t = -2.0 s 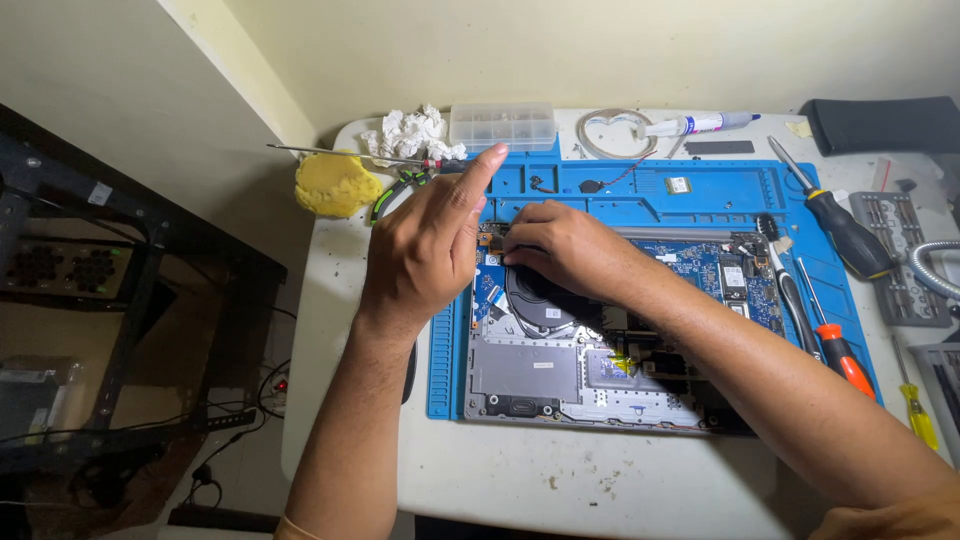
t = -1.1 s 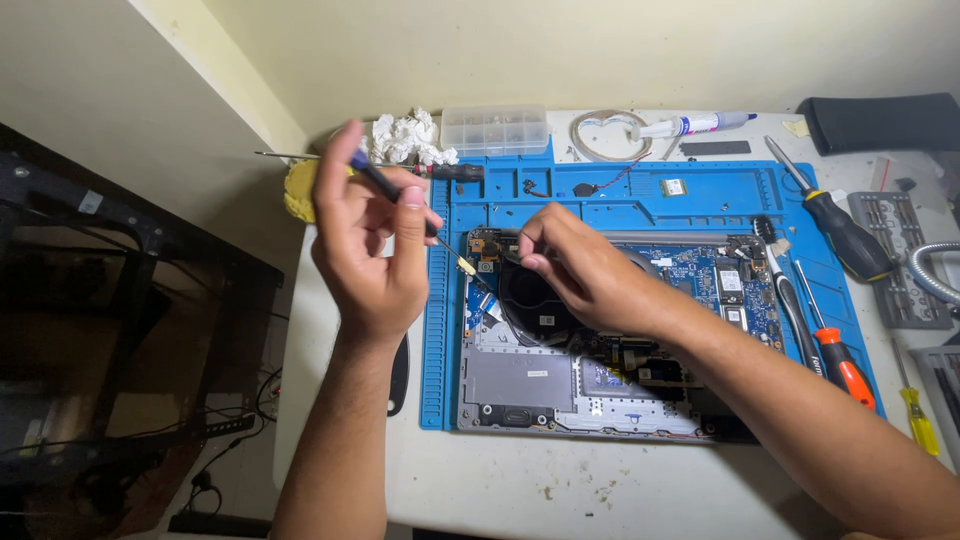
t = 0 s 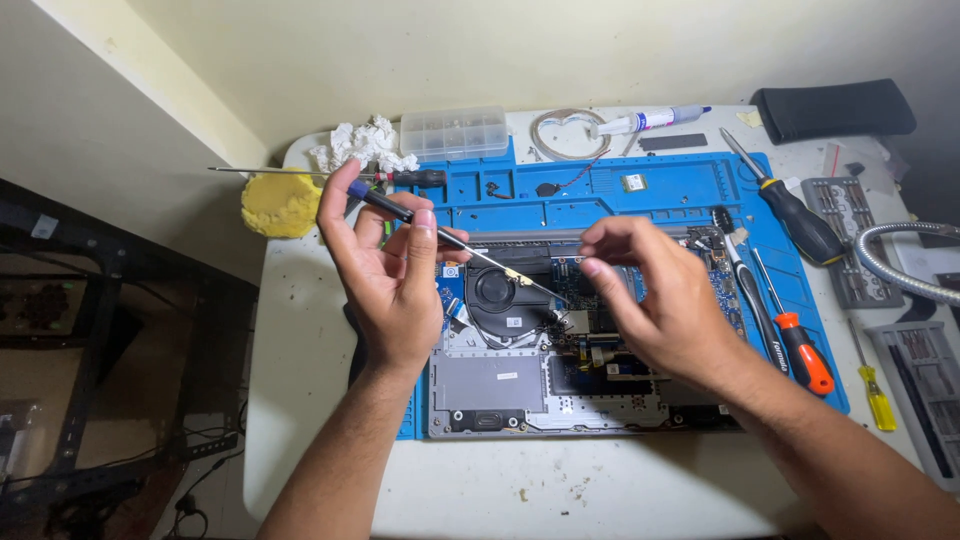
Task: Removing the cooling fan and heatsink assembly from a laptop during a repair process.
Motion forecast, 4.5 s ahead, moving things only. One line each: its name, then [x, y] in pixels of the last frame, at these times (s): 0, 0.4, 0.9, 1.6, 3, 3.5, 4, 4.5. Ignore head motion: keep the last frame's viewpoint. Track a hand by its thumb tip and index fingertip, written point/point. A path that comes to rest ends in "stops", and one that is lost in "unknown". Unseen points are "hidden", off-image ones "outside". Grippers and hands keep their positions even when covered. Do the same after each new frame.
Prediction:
black precision screwdriver with blue cap: [450, 239] [488, 239] [634, 203] [452, 219] [430, 224] [430, 228] [404, 226] [404, 223]
thin gray antenna wire: [498, 339] [498, 339] [498, 339] [498, 339] [493, 348] [490, 334] [479, 337] [472, 328]
left hand: [423, 215]/[361, 168] [464, 225]/[406, 173] [620, 181]/[614, 130] [429, 176]/[401, 123] [406, 188]/[376, 133] [405, 189]/[375, 134] [376, 187]/[340, 134] [385, 190]/[358, 137]
right hand: [589, 264]/[588, 244] [646, 293]/[643, 264] [654, 298]/[646, 264] [622, 325]/[609, 285] [547, 384]/[547, 382] [578, 319]/[582, 322] [534, 360]/[540, 319] [493, 362]/[498, 340]

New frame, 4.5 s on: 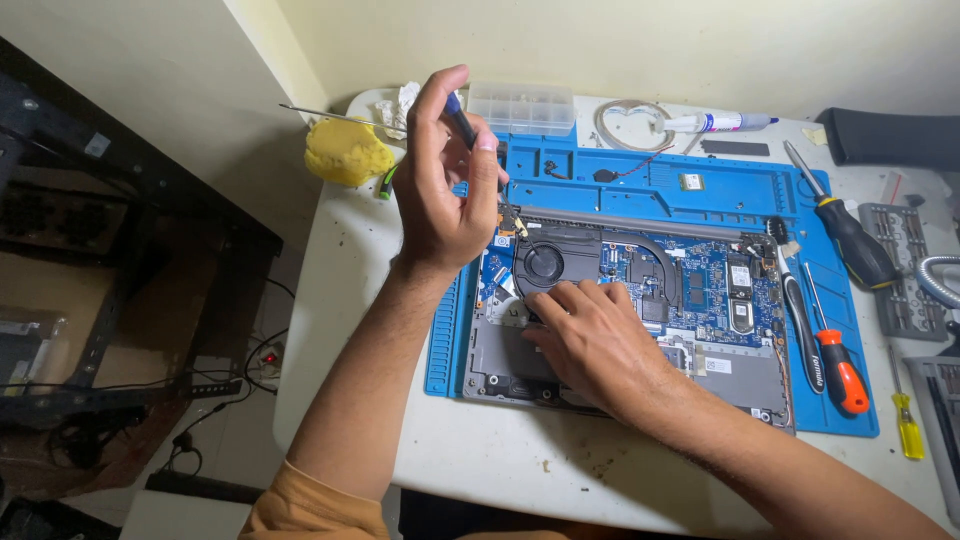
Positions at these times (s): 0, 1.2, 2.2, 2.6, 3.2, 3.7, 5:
black precision screwdriver with blue cap: [492, 174] [477, 168] [458, 159] [438, 154] [410, 229] [397, 226] [390, 231]
thin gray antenna wire: [519, 297] [519, 293] [527, 271] [552, 208] [573, 179] [578, 152] [576, 152]
left hand: [480, 138]/[466, 80] [463, 131]/[446, 72] [444, 121]/[422, 65] [418, 120]/[403, 58] [548, 196]/[536, 194] [533, 181]/[534, 173] [527, 179]/[526, 171]
right hand: [532, 335]/[540, 314] [556, 313]/[541, 302] [552, 274]/[590, 280] [590, 197]/[623, 221] [569, 192]/[590, 163] [551, 321]/[555, 274] [573, 293]/[555, 267]

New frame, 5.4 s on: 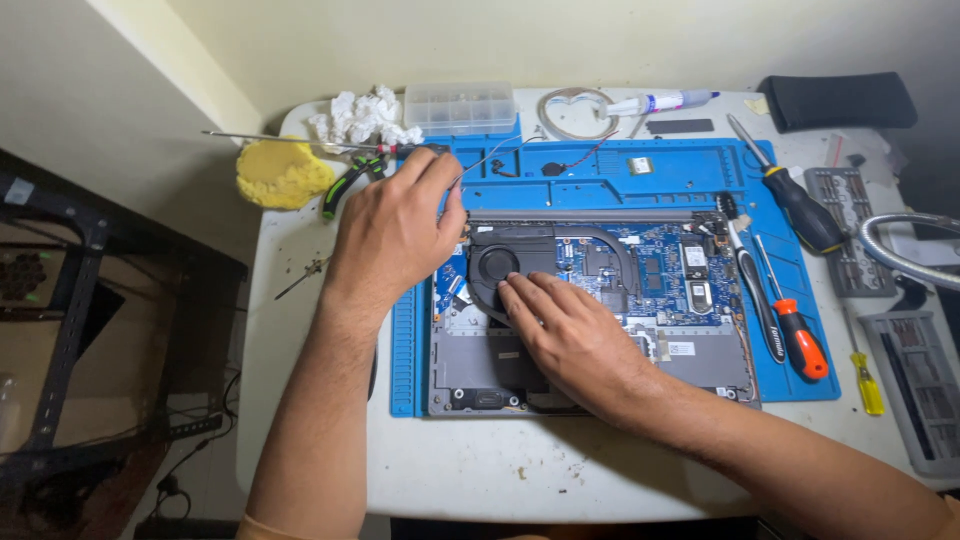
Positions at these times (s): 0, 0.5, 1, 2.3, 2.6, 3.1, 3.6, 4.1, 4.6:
black precision screwdriver with blue cap: [322, 264] [325, 274] [583, 204] [640, 199] [640, 198] [654, 202] [709, 200] [692, 190] [709, 202]
black laptop cooling fan: [509, 272] [554, 280] stops
left hand: [456, 192]/[454, 184] [470, 196]/[463, 188] [579, 172]/[576, 121] [633, 154]/[635, 157] [631, 152]/[635, 154] [653, 166]/[663, 169] [731, 201]/[733, 196] [731, 204]/[737, 167] [738, 210]/[754, 163]
right hand: [521, 321]/[502, 291] [613, 269]/[604, 240] [672, 270]/[669, 240] [686, 253]/[678, 235] [683, 254]/[676, 237] [683, 255]/[677, 237] [677, 257]/[672, 238] stops

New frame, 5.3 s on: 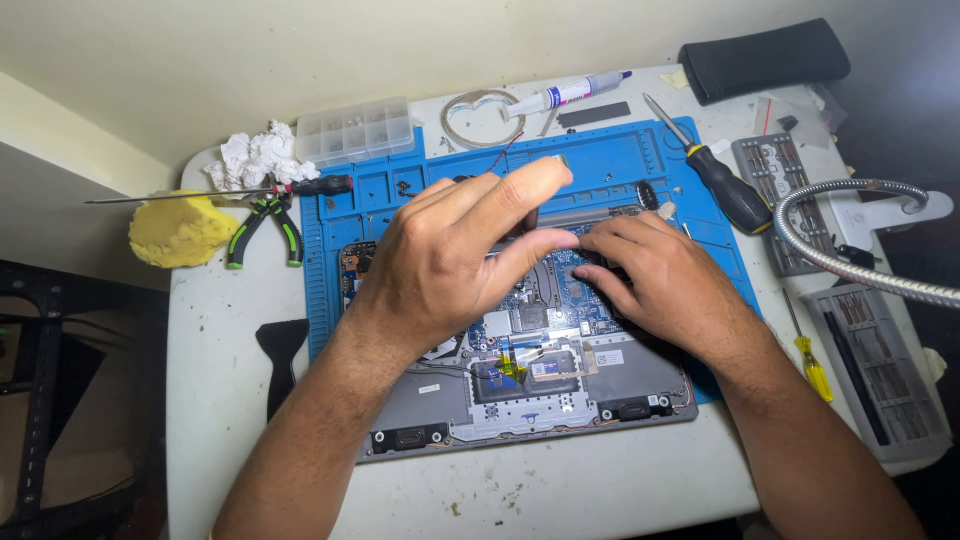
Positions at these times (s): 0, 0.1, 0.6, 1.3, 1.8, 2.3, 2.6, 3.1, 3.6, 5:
black precision screwdriver with blue cap: [531, 222] [535, 234] [536, 223] [536, 220] [540, 243] [505, 215] [492, 216] [514, 222] [519, 225] [538, 208]
left hand: [577, 240]/[564, 175] [546, 242]/[584, 187] [564, 228]/[572, 188] [561, 228]/[576, 177] [575, 252]/[584, 200] [550, 217]/[533, 174] [505, 170]/[464, 115] [531, 186]/[495, 127] [535, 187]/[497, 127] [537, 189]/[549, 144]
right hand: [577, 273]/[580, 250] [578, 273]/[576, 246] [585, 260]/[571, 228] [575, 271]/[563, 238] [541, 294]/[540, 282] [529, 302]/[538, 276] [556, 266]/[560, 269] [557, 279]/[557, 266] [561, 273]/[559, 260] [566, 275]/[550, 254]

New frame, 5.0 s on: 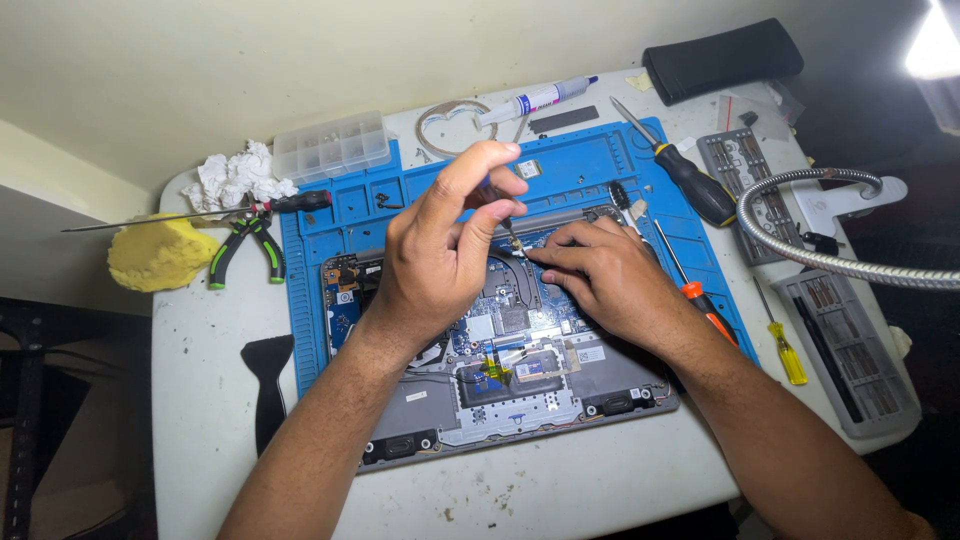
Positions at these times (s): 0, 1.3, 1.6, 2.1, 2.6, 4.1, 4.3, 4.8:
black precision screwdriver with blue cap: [504, 213] [529, 181] [530, 180] [535, 179] [525, 183] [537, 190] stops
left hand: [503, 195]/[509, 151] [546, 183]/[554, 121] [524, 186]/[559, 115] [528, 178]/[572, 132] [544, 178]/[555, 132] [566, 191]/[565, 157] [542, 203]/[574, 140] [555, 193]/[570, 144]
right hand: [544, 276]/[527, 257] [545, 276]/[529, 254] [545, 275]/[529, 254] [545, 276]/[527, 255] [638, 190]/[642, 157] [676, 177]/[669, 164] [672, 177]/[665, 165] [603, 212]/[587, 197]

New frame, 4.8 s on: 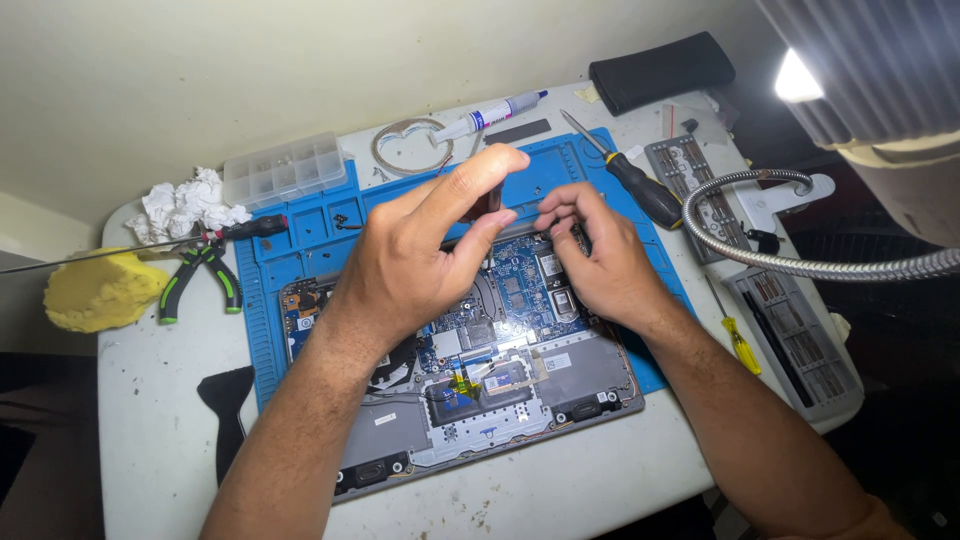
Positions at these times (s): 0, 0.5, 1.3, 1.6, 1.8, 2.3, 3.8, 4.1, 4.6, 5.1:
black precision screwdriver with blue cap: [494, 207] [465, 212] [470, 212] [462, 219] [483, 225] [494, 232] [507, 271] [511, 272] [526, 285] [514, 286]
left hand: [505, 210]/[514, 163] [478, 173]/[448, 129] [479, 170]/[431, 115] [475, 186]/[446, 129] [509, 222]/[503, 172] [519, 238]/[522, 188] [546, 273]/[530, 236] [541, 269]/[534, 240] [523, 285]/[562, 250] [549, 293]/[558, 255]
right hand: [559, 224]/[542, 210] [503, 279]/[502, 265] [507, 267]/[511, 253] [521, 254]/[506, 229] [502, 306]/[498, 305] [508, 317]/[502, 318] [551, 232]/[542, 227] [556, 226]/[546, 220] stops

